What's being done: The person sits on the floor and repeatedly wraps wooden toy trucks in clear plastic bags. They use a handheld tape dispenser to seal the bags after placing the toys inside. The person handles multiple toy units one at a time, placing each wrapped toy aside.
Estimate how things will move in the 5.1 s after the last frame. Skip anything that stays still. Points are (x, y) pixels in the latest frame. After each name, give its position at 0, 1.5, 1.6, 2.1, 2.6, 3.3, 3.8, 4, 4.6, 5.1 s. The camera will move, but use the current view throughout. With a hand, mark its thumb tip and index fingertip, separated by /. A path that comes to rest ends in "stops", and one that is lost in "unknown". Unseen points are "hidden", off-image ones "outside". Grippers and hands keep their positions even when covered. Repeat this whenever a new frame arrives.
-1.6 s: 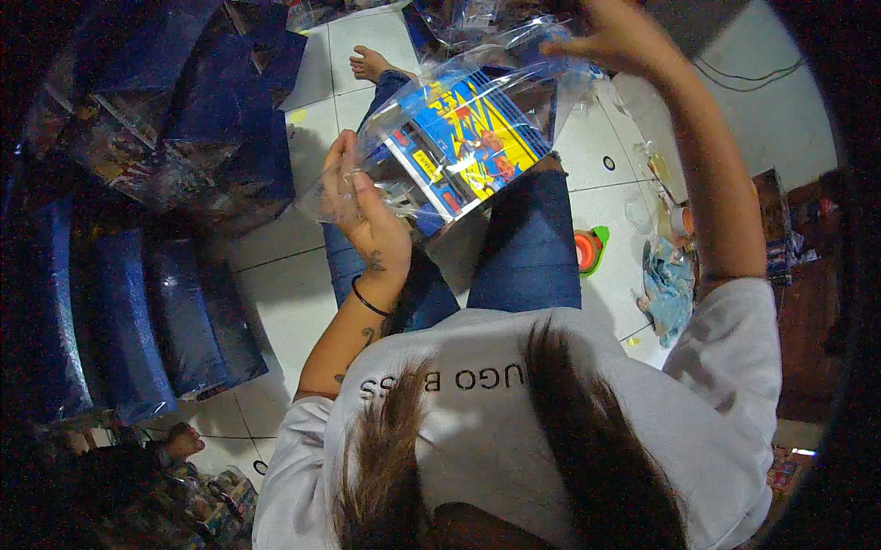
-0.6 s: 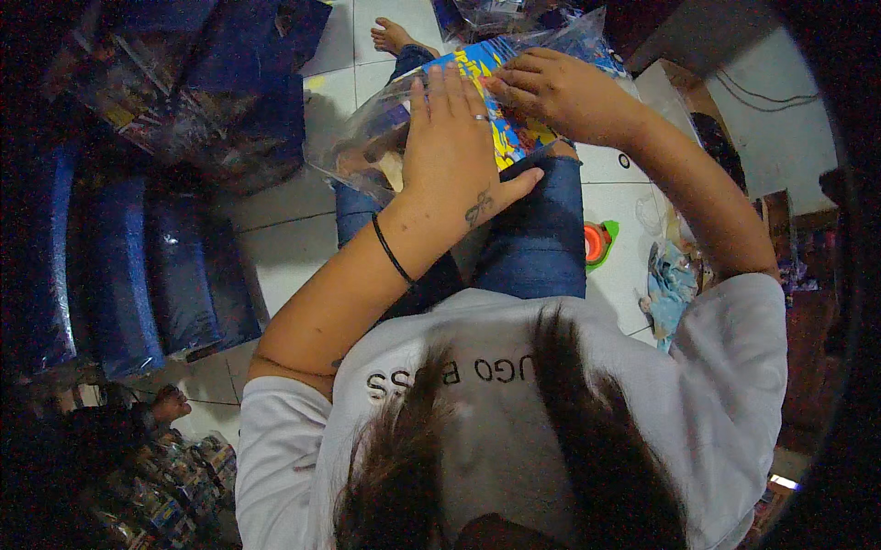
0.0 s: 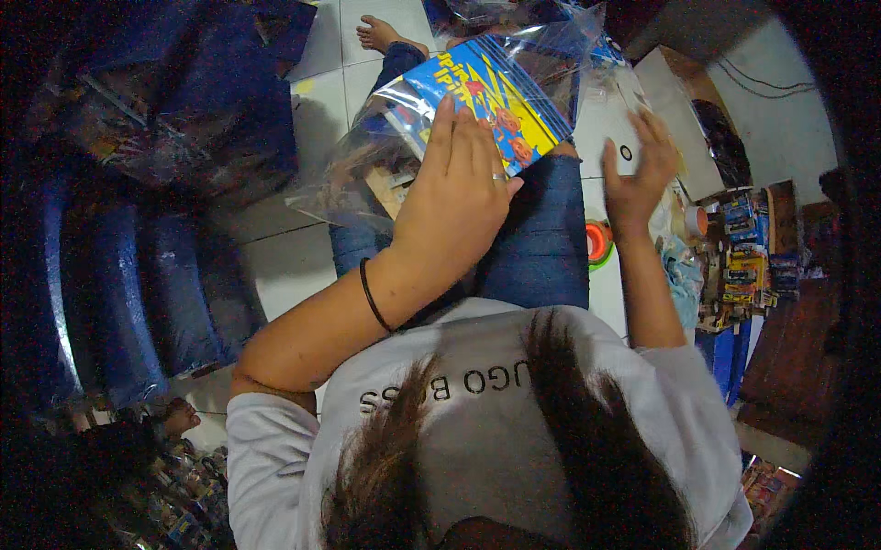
wooden toy truck in clear plastic bag: (461, 121) (446, 147) (458, 130) (449, 120) (492, 101) (414, 104) (429, 119) (480, 120) (449, 141) (452, 148)
green and orange tape dispenser: (597, 243) (529, 133) (588, 190) (521, 281) (597, 226) (628, 248) stops
left hand: (508, 186)/(478, 127) (529, 215)/(512, 179) (527, 211)/(512, 173) (496, 197)/(525, 146) (483, 109)/(479, 60) (292, 169)/(293, 150) outside/(322, 5) (294, 65)/(270, 108) (324, 128)/(288, 98) (481, 126)/(468, 112)
right hand: (603, 148)/(630, 122) (599, 139)/(580, 65) (631, 222)/(633, 158) (528, 291)/(523, 258) (605, 225)/(613, 225) (441, 170)/(492, 96) (513, 216)/(506, 210) (616, 119)/(620, 110) (486, 130)/(476, 117) (481, 127)/(476, 113)

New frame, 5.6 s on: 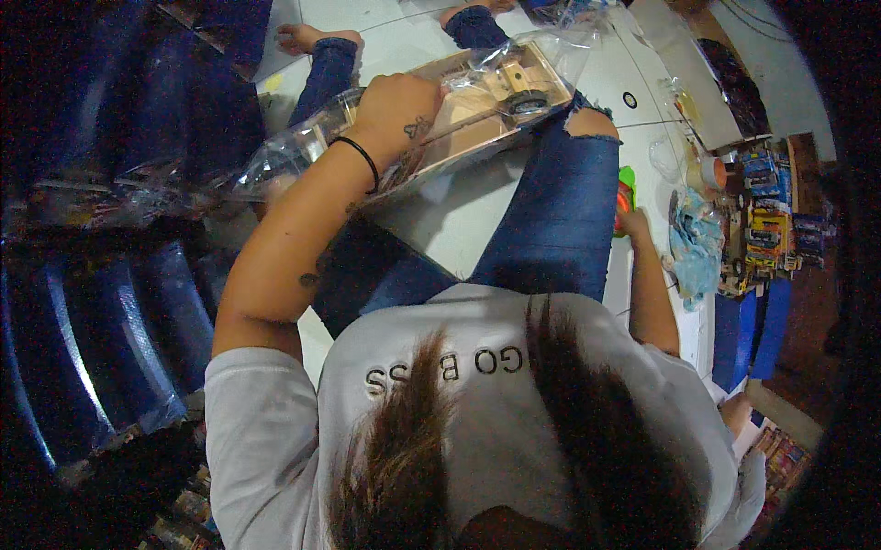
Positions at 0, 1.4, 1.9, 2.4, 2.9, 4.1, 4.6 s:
wooden toy truck in clear plastic bag: (447, 121) (437, 117) (435, 119) (433, 122) (430, 125) (437, 122) (435, 113)
green and orange tape dispenser: (625, 201) (455, 40) (532, 116) (453, 17) (456, 16) (665, 177) (604, 169)
left hand: (445, 95)/(416, 106) (451, 101)/(449, 100) (444, 105)/(438, 101) (447, 112)/(444, 114) (447, 109)/(444, 112) (434, 55)/(418, 44) (419, 69)/(410, 94)
right hand: (613, 194)/(639, 206) (460, 20)/(462, 6) (565, 92)/(566, 61) outside (435, 1)/outside (654, 196)/(673, 183) (454, 175)/(520, 122)

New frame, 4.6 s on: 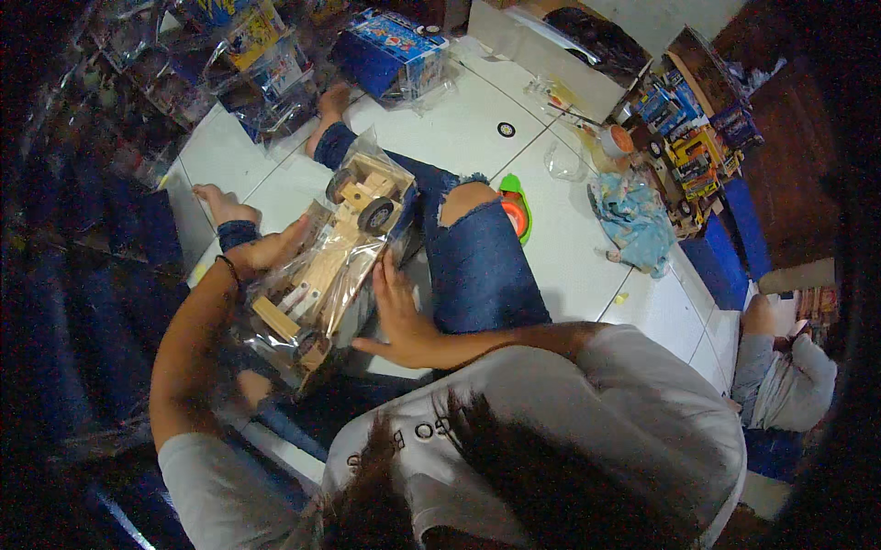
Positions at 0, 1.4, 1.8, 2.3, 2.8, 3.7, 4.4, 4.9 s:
wooden toy truck in clear plastic bag: (330, 258) (350, 335) (342, 314) (341, 314) (362, 321) (335, 314) (316, 237) (316, 282)
green and orange tape dispenser: (513, 210) (513, 210) (513, 210) (507, 192) (231, 362) (489, 213) (485, 260) (485, 260)
left hand: (302, 221)/(309, 241) (428, 396)/(368, 342) (426, 398)/(391, 323) (427, 396)/(360, 315) (424, 391)/(357, 308) (410, 399)/(353, 330) (318, 184)/(287, 184) (274, 297)/(261, 264)
right hand: (366, 312)/(397, 238) (296, 291)/(286, 274) (394, 354)/(355, 333) (511, 194)/(512, 196) (269, 332)/(217, 323) (550, 201)/(482, 210) (505, 181)/(516, 159) (339, 151)/(294, 181)

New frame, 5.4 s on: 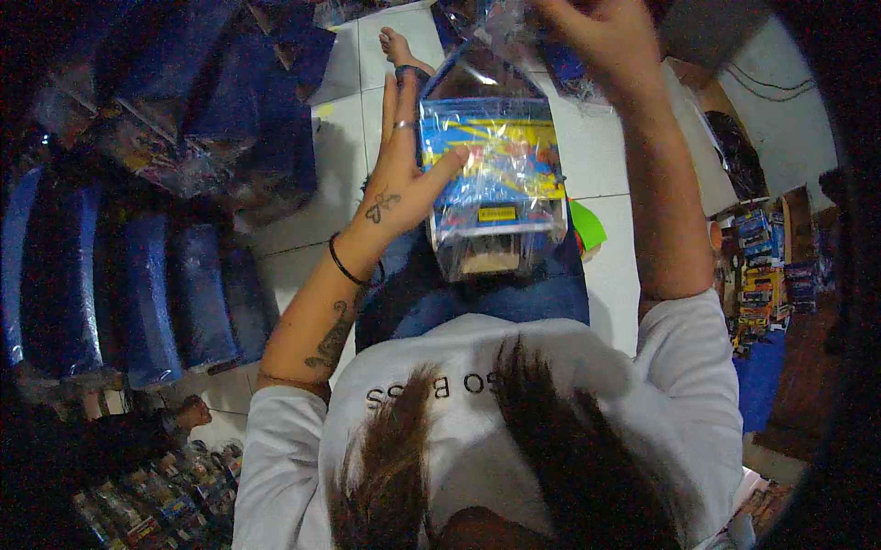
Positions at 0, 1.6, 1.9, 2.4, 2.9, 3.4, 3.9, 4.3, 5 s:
wooden toy truck in clear plastic bag: (491, 165) (512, 184) (502, 179) (484, 177) (485, 159) (460, 163) (400, 185) (413, 175) (379, 192)
green and orange tape dispenser: (586, 228) (413, 123) (533, 115) (646, 186) (590, 225) (614, 234) stops
left hand: (475, 154)/(402, 71) (504, 222)/(511, 162) (499, 225)/(510, 173) (478, 263)/(494, 183) (587, 236)/(577, 186) (387, 100)/(386, 107) (508, 252)/(529, 209) (449, 294)/(454, 247) (342, 164)/(343, 162)
right hand: (529, 4)/outside (456, 158)/(388, 152) (615, 129)/(545, 97) (631, 218)/(618, 204) (595, 214)/(616, 195) (511, 105)/(467, 116) (423, 101)/(416, 108) (427, 103)/(394, 82) (378, 141)/(377, 132)

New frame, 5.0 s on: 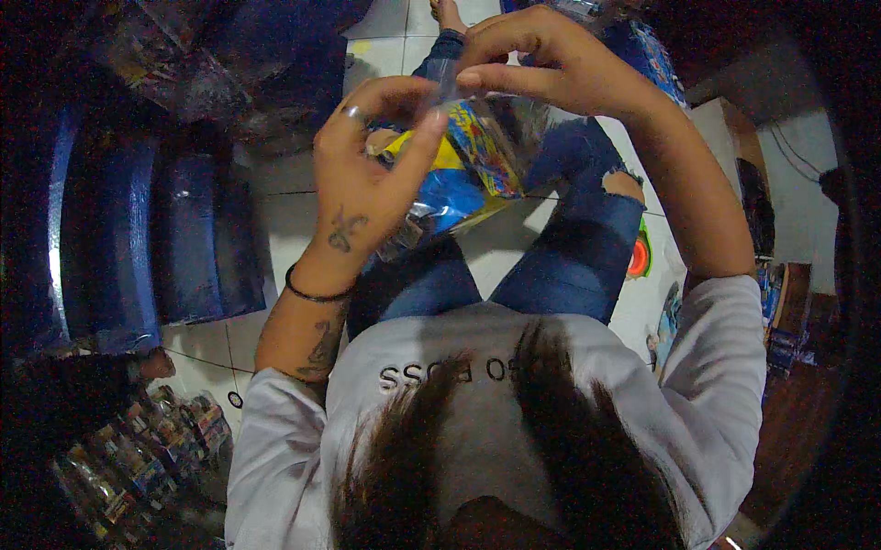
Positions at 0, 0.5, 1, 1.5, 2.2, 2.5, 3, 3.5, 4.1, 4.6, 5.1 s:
wooden toy truck in clear plastic bag: (461, 165) (450, 167) (444, 172) (444, 175) (456, 171) (456, 172) (445, 180) (455, 169) (431, 176) (439, 181) (455, 164)
left hand: (427, 119)/(424, 115) (444, 92)/(439, 90) (443, 96)/(435, 101) (451, 110)/(442, 109) (444, 138)/(434, 128) (429, 154)/(418, 142) (439, 132)/(433, 127) (437, 147)/(430, 138) (395, 183)/(376, 160) (444, 130)/(445, 134) (437, 159)/(432, 151)
right hand: (476, 103)/(471, 90) (475, 89)/(472, 84) (468, 108)/(465, 89) (485, 123)/(467, 100) (508, 115)/(503, 97) (487, 127)/(478, 111) (478, 135)/(465, 115) (499, 124)/(495, 105) (490, 147)/(476, 127) (487, 140)/(457, 122) (529, 112)/(524, 95)

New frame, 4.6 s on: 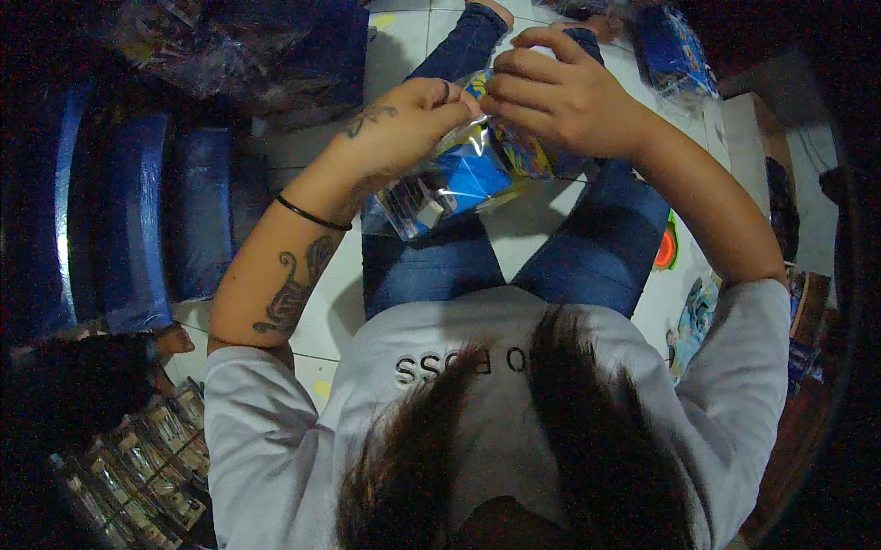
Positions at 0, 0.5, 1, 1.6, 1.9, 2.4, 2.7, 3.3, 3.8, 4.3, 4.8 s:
wooden toy truck in clear plastic bag: (468, 162) (485, 144) (467, 158) (466, 166) (487, 160) (476, 156) (470, 145) (504, 152) (499, 154) (505, 167) (515, 170)
green and orange tape dispenser: (666, 243) (666, 243) (666, 243) (666, 243) (666, 243) (666, 243) (666, 243) (666, 243) (655, 232) (545, 134) (444, 107)
left hand: (474, 109)/(475, 113) (466, 139)/(460, 130) (424, 169)/(412, 151) (474, 115)/(465, 118) (478, 143)/(470, 133) (447, 171)/(449, 160) (425, 191)/(430, 180) (459, 198)/(448, 172) (495, 233)/(485, 173) (495, 242)/(507, 185) (504, 252)/(521, 212)
right hand: (519, 120)/(488, 101) (564, 93)/(559, 75) (519, 137)/(505, 122) (515, 134)/(487, 107) (519, 132)/(503, 115) (541, 127)/(528, 107) (489, 196)/(456, 168) (469, 227)/(463, 188) (655, 242)/(667, 244) (605, 88)/(609, 50) (440, 53)/(456, 46)

